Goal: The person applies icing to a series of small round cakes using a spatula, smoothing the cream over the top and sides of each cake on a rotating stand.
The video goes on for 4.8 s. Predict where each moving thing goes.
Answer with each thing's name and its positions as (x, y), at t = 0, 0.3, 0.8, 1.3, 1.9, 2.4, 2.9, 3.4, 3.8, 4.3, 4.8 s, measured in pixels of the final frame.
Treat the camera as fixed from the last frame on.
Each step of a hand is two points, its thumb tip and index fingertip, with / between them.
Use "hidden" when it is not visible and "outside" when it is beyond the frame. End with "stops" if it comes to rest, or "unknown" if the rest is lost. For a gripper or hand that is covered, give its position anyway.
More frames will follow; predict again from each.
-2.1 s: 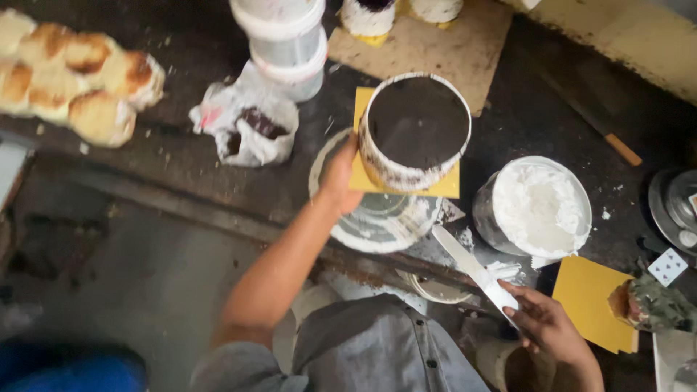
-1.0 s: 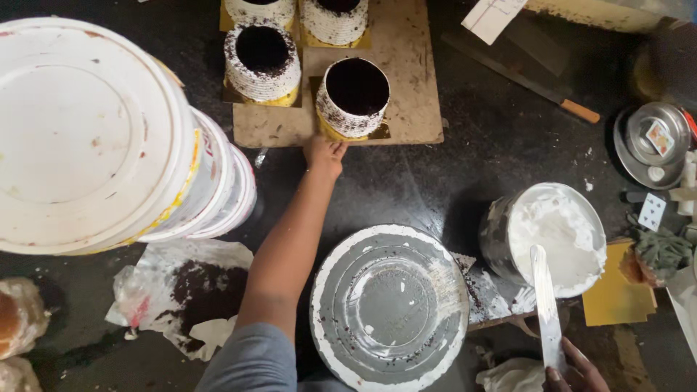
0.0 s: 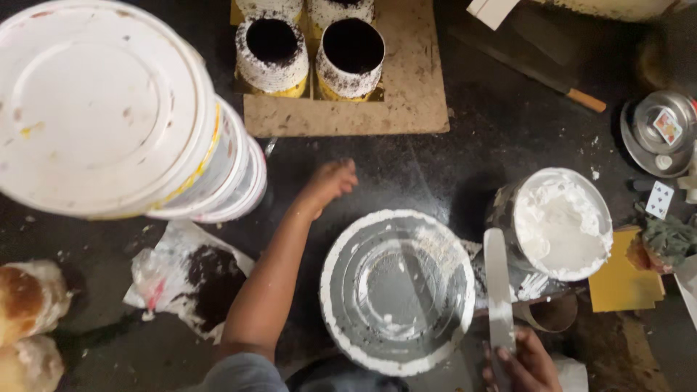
metal icing spatula: (500, 299) (481, 280) (452, 315) (378, 391) outside (166, 369) (257, 376) (432, 313) (438, 308) (455, 322) (554, 357)
round metal cake turntable: (396, 291) (395, 289) (412, 302) stops
small round sponge cake: (28, 367) (28, 367) (28, 367) (28, 367) (28, 367) (107, 371) (202, 362) (415, 264) (412, 262) (408, 272) (396, 296)
left hand: (347, 165)/(352, 174) (358, 210)/(362, 220) outside/(407, 372) outside outside (88, 382)/(96, 367) (176, 384)/(174, 372) (397, 257)/(380, 238) (398, 265)/(375, 246) (400, 309)/(379, 274) (440, 364)/(431, 353)
right hand: (501, 353)/(501, 336) (496, 328)/(499, 293) (472, 348)/(467, 323) outside/(387, 381) outside (179, 377)/(188, 372) outside/(268, 384) (434, 319)/(434, 322) (447, 330)/(452, 341) (484, 352)/(493, 363) (586, 384)/(585, 391)

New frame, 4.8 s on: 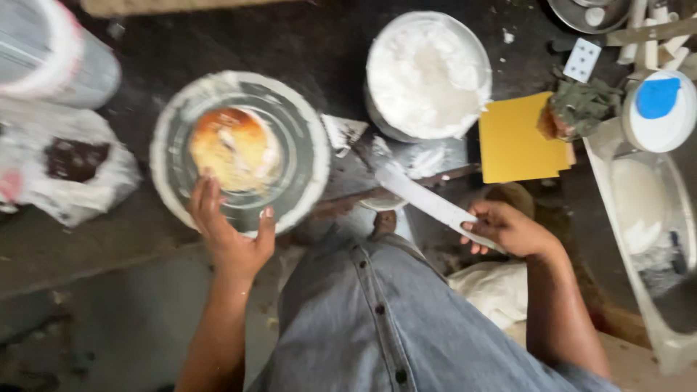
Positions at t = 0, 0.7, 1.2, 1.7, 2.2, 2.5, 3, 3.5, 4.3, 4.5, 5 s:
metal icing spatula: (436, 206) (467, 154) (489, 116) (476, 129) (277, 149) (262, 150) (364, 144) (278, 161) (276, 159) (268, 162) (301, 170)
left hand: (269, 206)/(215, 175) (383, 114)/(374, 116) (385, 100)/(381, 95) (365, 154)/(383, 150) (240, 210)/(247, 194) (222, 225)/(221, 212) (263, 211)/(265, 200) (249, 220)/(243, 208) (219, 216)/(212, 206) (219, 212)/(204, 195) (227, 215)/(206, 196)
right hand: (464, 225)/(466, 234) (507, 65)/(498, 63) (521, 122)/(501, 107) (488, 149)/(473, 124) (336, 173)/(306, 161) (330, 179)/(300, 161) (411, 179)/(389, 157) (326, 183)/(301, 169) (327, 177)/(306, 163) (323, 186)/(296, 170) (372, 201)/(349, 180)

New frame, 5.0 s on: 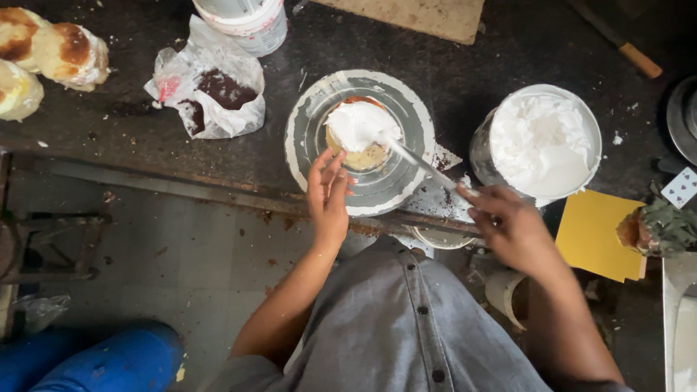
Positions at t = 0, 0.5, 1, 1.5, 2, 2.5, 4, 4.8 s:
metal icing spatula: (423, 166) (572, 176) (545, 174) (431, 145) (412, 151) (406, 162) (405, 79) (405, 141)
left hand: (342, 175)/(332, 153) (407, 198)/(405, 178) (385, 200)/(380, 181) (311, 165)/(284, 151) (314, 188)/(315, 184) (298, 172)/(292, 163) (305, 173)/(294, 165) (311, 185)/(312, 181)
right hand: (472, 217)/(460, 191) (601, 210)/(590, 188) (551, 179)/(548, 169) (468, 199)/(452, 166) (441, 187)/(434, 177) (448, 194)/(440, 177) (400, 124)/(389, 112) (440, 176)/(443, 164)

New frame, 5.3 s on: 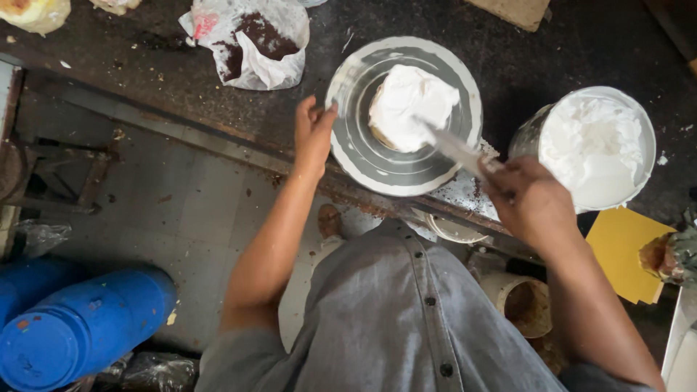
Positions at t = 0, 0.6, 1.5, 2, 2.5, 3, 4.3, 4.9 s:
metal icing spatula: (457, 150) (466, 141) (460, 152) (455, 154) (665, 202) (626, 185) (372, 111) (373, 108)
round metal cake turntable: (404, 117) (403, 122) (407, 121) (407, 120) (390, 122) (398, 125) (407, 117) (408, 119)
left hand: (333, 107)/(316, 96) (350, 78)/(352, 85) (353, 178)/(361, 183) (382, 192)/(381, 184) (365, 200)/(369, 202) (364, 196)/(370, 199) (373, 180)/(377, 174) (366, 175)/(371, 172)
right hand: (486, 187)/(491, 174) (489, 185)/(490, 162) (487, 194)/(486, 174) (489, 202)/(488, 178) outside (658, 204)/(642, 186) (421, 111)/(420, 108) (417, 113)/(418, 109)

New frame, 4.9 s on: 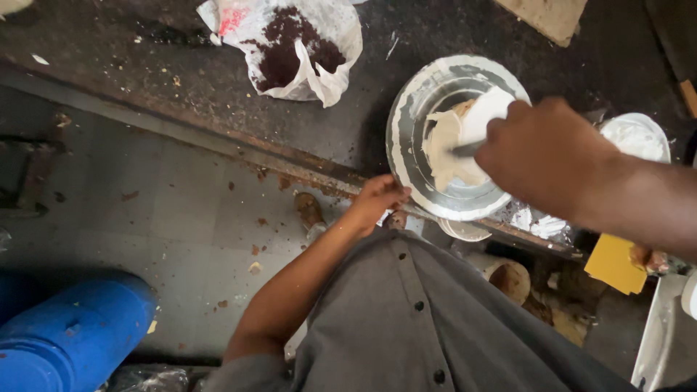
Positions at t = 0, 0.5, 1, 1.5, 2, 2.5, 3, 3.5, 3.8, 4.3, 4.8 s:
metal icing spatula: (466, 150) (460, 152) (507, 69) (691, 220) (666, 246) (667, 249) (522, 184) (468, 161) (455, 174) (463, 171) (463, 169)
round metal cake turntable: (462, 137) (460, 138) (463, 140) (443, 146) (444, 152) (455, 152) (469, 148) (458, 146) stops
left hand: (409, 193)/(412, 188) (407, 195)/(410, 186) (403, 193)/(407, 187) (374, 176)/(378, 162) (378, 185)/(379, 171) (383, 190)/(384, 175) (402, 194)/(398, 179) (400, 190)/(399, 178) (407, 191)/(409, 187) (407, 194)/(409, 181) (407, 194)/(409, 182)
right hand: (526, 169)/(525, 162) (520, 175)/(509, 162) (577, 93)/(580, 67) outside (678, 247)/(666, 240) (696, 272)/(677, 257) (553, 222)/(547, 212) (529, 184)/(524, 174) (512, 191)/(505, 185) (523, 190)/(520, 182) (518, 187)/(501, 169)

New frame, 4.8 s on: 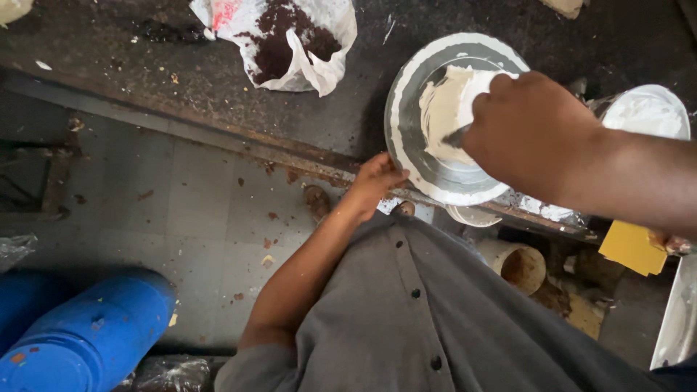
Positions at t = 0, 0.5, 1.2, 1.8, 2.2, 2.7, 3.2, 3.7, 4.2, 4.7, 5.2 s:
metal icing spatula: (455, 137) (457, 138) (513, 54) outside (671, 212) (677, 225) (545, 162) (465, 121) (457, 98) (461, 105) (460, 120)
round metal cake turntable: (460, 119) (460, 122) (473, 130) (438, 128) (436, 133) (436, 140) (473, 137) (460, 125) (463, 125) (460, 124) (460, 130)
left hand: (405, 172)/(408, 160) (406, 178)/(409, 169) (406, 180)/(410, 170) (369, 162)/(375, 154) (370, 171)/(373, 162) (371, 183)/(370, 168) (399, 178)/(401, 173) (400, 176)/(404, 172) (402, 182)/(402, 157) (401, 179)/(405, 162) (401, 183)/(405, 168)
right hand: (511, 152)/(494, 135) (515, 151)/(484, 132) (567, 87)/(574, 67) outside outside/(682, 224) (691, 241)/(676, 225) (582, 203)/(570, 198) (523, 154)/(525, 146) (512, 131)/(504, 115) (512, 139)/(487, 120) (523, 147)/(519, 138)

